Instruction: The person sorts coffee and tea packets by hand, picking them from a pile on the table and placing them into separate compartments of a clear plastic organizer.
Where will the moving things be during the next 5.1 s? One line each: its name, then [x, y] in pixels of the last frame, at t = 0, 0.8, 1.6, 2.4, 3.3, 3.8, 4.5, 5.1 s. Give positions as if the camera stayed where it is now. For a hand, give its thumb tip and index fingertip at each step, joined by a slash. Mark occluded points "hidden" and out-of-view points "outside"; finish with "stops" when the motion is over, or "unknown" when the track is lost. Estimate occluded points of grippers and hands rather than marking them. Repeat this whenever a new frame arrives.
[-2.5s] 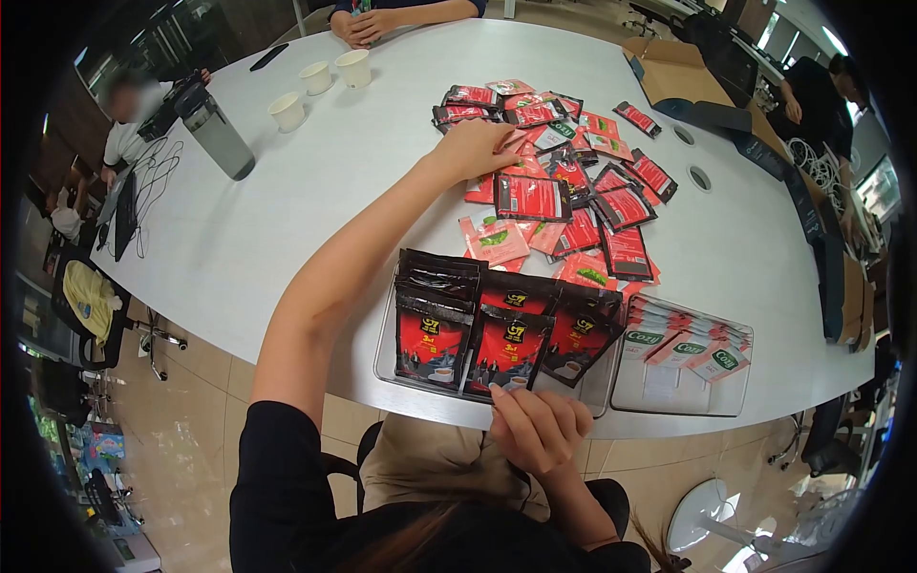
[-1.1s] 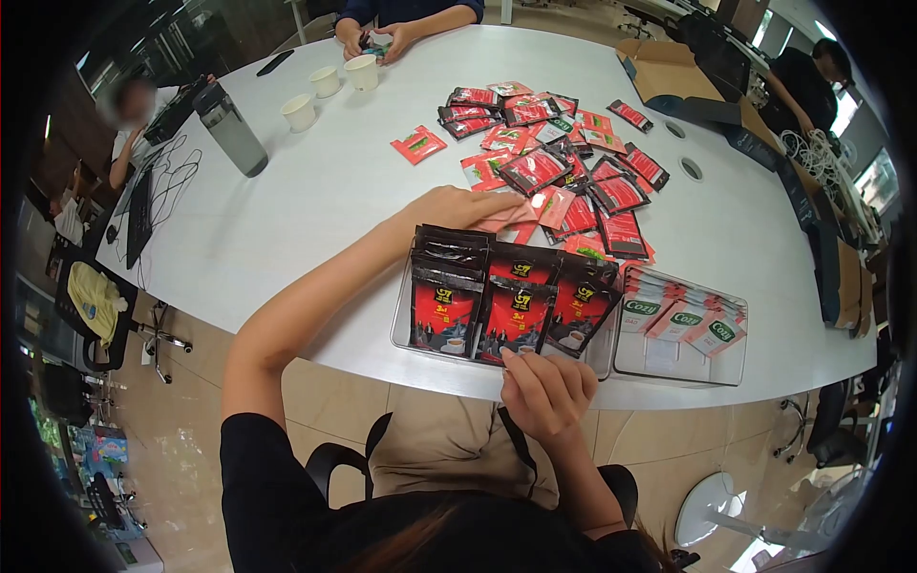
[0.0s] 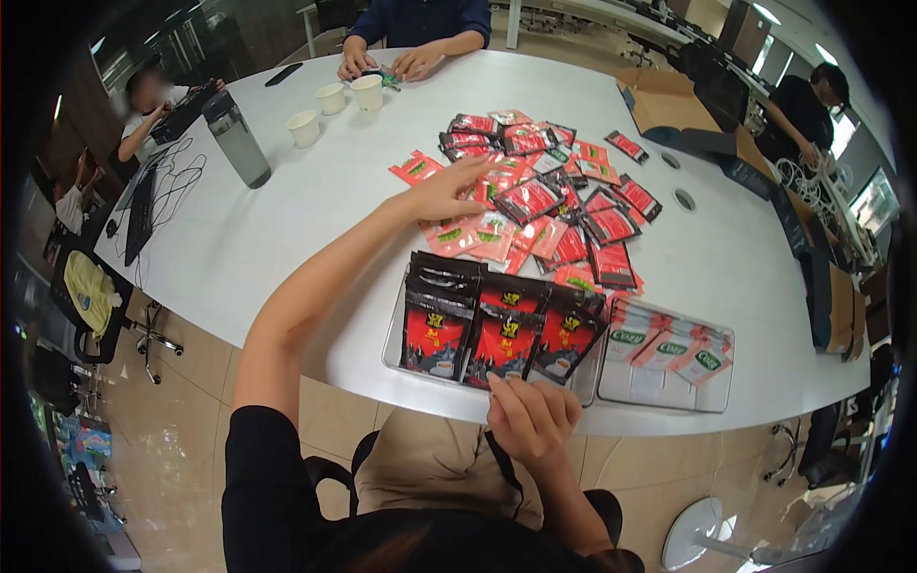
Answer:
pink Cozy tea packet: [417, 169] [417, 169] [420, 169] [353, 178] [342, 197] [391, 169] [334, 164] hidden
pink Cozy tea packet: hidden hidden hidden [361, 186] [360, 217] [404, 199] [392, 225] [392, 225]
left hand: [480, 210]/[497, 169] [511, 187]/[521, 157] [408, 185]/[420, 156] [355, 184]/[359, 175] [353, 215]/[339, 190] [387, 179]/[377, 162] [335, 178]/[319, 152] [419, 201]/[433, 177]

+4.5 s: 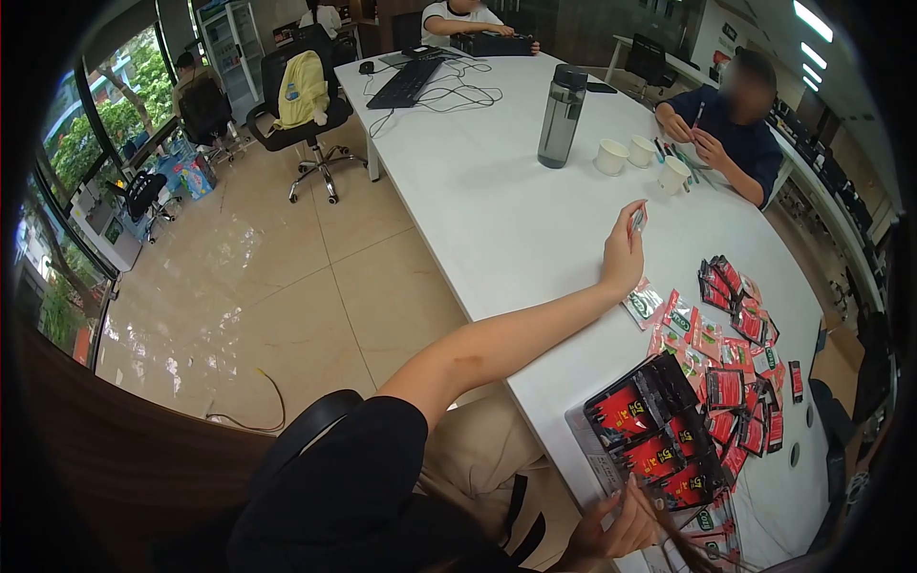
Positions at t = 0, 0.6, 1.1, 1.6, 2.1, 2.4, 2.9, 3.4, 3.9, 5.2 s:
pink Cozy tea packet: [639, 219] hidden hidden hidden [631, 253] [516, 374] [544, 509] [575, 518] [610, 542] [610, 541]
pink Cozy tea packet: hidden hidden hidden hidden [657, 234] [551, 333] [593, 522] [662, 559] [715, 528] [697, 526]
pink Cozy tea packet: hidden hidden hidden hidden hidden [525, 367] [552, 504] [571, 514] [605, 538] [607, 537]
left hand: [637, 233]/[641, 202] [674, 308]/[696, 300] [679, 326]/[690, 315] [684, 331]/[689, 320] [646, 247]/[650, 237] [531, 349]/[545, 338] [560, 515]/[586, 501] [576, 513]/[603, 512] [611, 539]/[635, 543] [616, 537]/[636, 536]
right hand: [623, 496]/[636, 484] [622, 495]/[634, 480] [622, 494]/[635, 479] [622, 495]/[637, 481] [622, 489]/[636, 481] [622, 488]/[640, 481] [608, 520]/[630, 508] outside [690, 563]/[716, 537] [691, 550]/[692, 542]

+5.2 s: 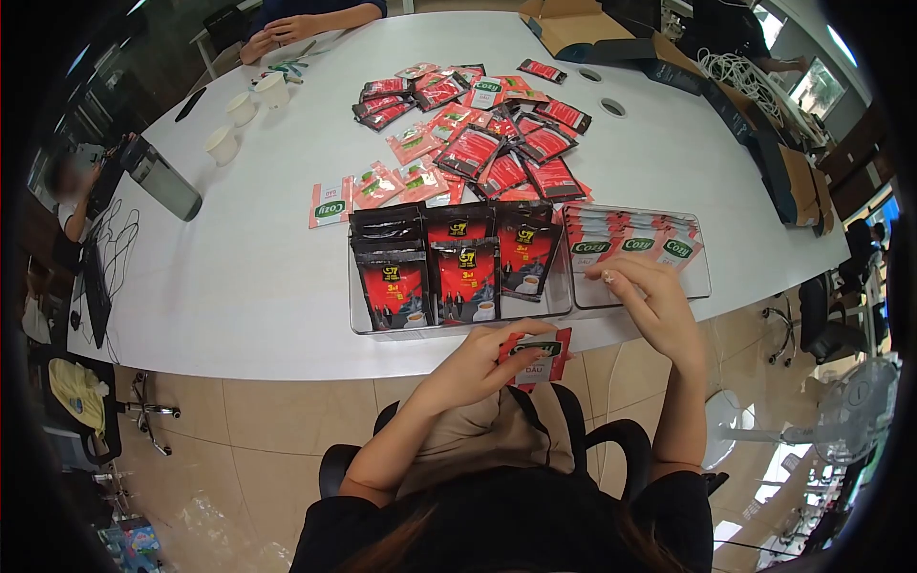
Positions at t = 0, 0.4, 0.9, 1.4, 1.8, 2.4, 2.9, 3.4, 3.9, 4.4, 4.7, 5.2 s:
pink Cozy tea packet: [536, 360] [529, 368] [528, 358] [529, 358] [535, 364] [542, 364] [671, 304] [676, 259] stops
pink Cozy tea packet: [537, 354] [532, 354] [652, 261] [635, 255] stops
left hand: [533, 353]/[549, 329] [538, 367]/[550, 330] [543, 366]/[560, 337] [543, 369]/[560, 337] [543, 372]/[548, 349] [546, 372]/[546, 349] [476, 377]/[465, 319] unknown
right hand: [605, 283]/[599, 274] [562, 348]/[577, 324] [678, 256]/[678, 246] [639, 294]/[635, 285] [631, 287]/[624, 271] [585, 365]/[586, 345] [679, 316]/[694, 271] [700, 263]/[700, 248] [651, 296]/[652, 289] [652, 291]/[646, 268] [663, 282]/[656, 268] unknown

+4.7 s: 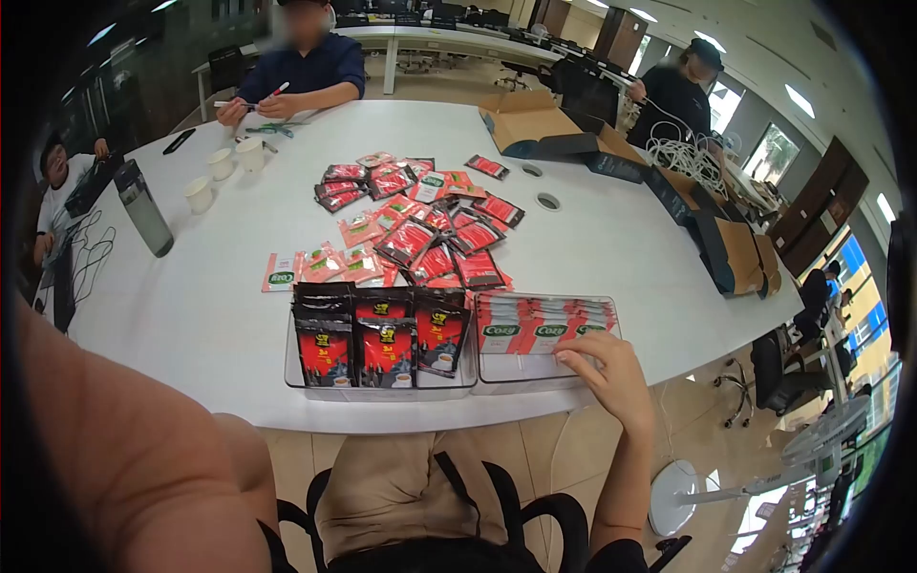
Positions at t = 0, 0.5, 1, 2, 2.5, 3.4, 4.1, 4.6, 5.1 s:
bunch of black and red coffee packets: hidden hidden hidden [395, 235] [437, 242] [463, 201] [365, 232] [357, 227] [383, 180]

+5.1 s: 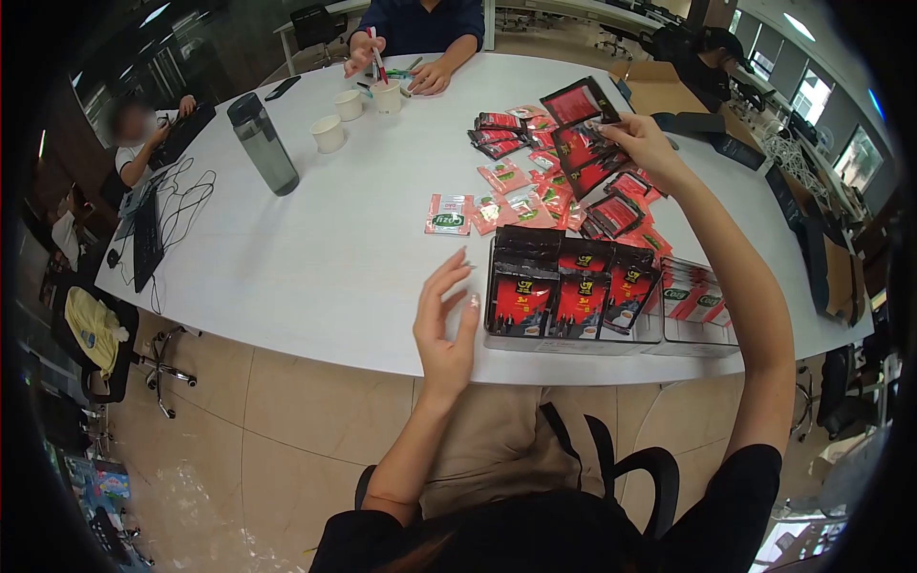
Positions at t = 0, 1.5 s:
bunch of black and red coffee packets: [586, 136] [434, 370]
left hand: [474, 301]/[468, 269] [423, 376]/[434, 352]
right hand: [600, 128]/[594, 131] [500, 396]/[458, 371]

